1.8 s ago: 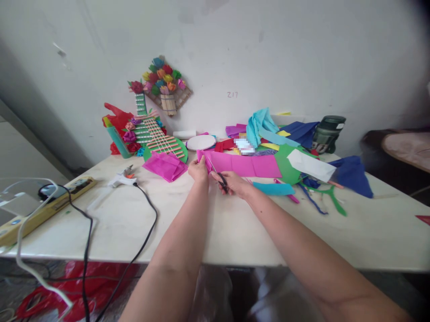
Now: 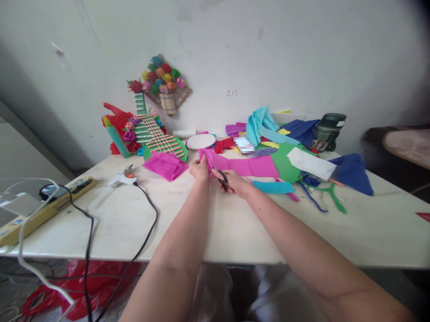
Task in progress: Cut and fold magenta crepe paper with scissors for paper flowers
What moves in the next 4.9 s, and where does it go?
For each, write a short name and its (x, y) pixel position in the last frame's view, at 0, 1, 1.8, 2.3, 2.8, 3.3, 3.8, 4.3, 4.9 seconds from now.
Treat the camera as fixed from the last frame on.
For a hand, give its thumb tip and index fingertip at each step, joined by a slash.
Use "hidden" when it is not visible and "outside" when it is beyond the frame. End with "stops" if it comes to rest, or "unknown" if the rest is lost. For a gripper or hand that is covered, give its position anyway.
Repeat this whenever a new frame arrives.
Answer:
right hand: (211, 169)/(216, 180) (210, 170)/(216, 178) (213, 167)/(218, 174) (212, 170)/(216, 172) (214, 166)/(217, 166) (216, 166)/(224, 160) stops

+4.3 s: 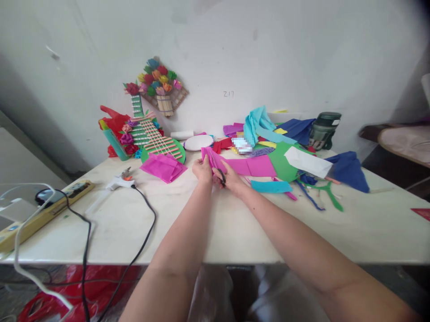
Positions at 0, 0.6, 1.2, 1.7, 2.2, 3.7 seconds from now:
black-handled scissors: (220, 174) (222, 173) (222, 171) (222, 171) (225, 172) (227, 166)
left hand: (206, 155)/(207, 161) (210, 154)/(210, 160) (210, 155)/(211, 160) (211, 154)/(211, 160) (211, 154)/(212, 160) (218, 151)/(215, 160)
right hand: (212, 169)/(220, 160) (215, 165)/(222, 160) (214, 165)/(222, 159) (214, 166)/(222, 158) (217, 162)/(220, 156) (220, 162)/(224, 169)

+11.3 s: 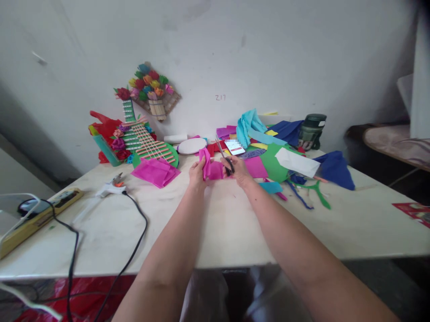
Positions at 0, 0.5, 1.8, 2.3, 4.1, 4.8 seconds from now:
black-handled scissors: (226, 160) (230, 168) hidden hidden (230, 180) (230, 180)
magenta crepe paper rectangle: (205, 163) (200, 160) (215, 164) stops
magenta crepe paper rectangle: (203, 160) (199, 158) (213, 164) (215, 166) (212, 168) (211, 166)
left hand: (206, 156)/(205, 161) (200, 154)/(200, 159) (216, 157)/(212, 164) (219, 158)/(215, 163) (213, 159)/(211, 165) (208, 157)/(206, 164)
right hand: (219, 160)/(224, 162) (228, 170)/(231, 169) (217, 167)/(219, 172) (221, 168)/(221, 171) (222, 164)/(228, 170) (221, 164)/(230, 170)

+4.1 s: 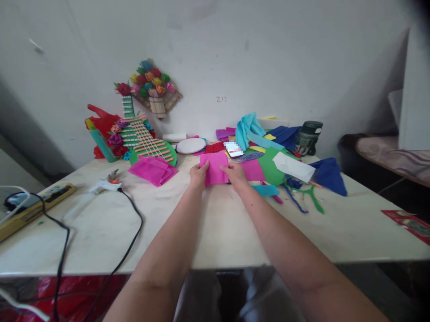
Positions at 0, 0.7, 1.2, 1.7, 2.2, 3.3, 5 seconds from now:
magenta crepe paper rectangle: (215, 167) (215, 166) (216, 165) (222, 162) (217, 164) (219, 165) (215, 174)
magenta crepe paper rectangle: (210, 168) (210, 167) (209, 166) (198, 160) (188, 156) (187, 161) (216, 186)
left hand: (212, 160)/(209, 165) (207, 158)/(204, 165) (211, 162)/(209, 164) (199, 156)/(197, 158) (182, 154)/(183, 156) (185, 157)/(185, 156) (208, 166)/(206, 168)

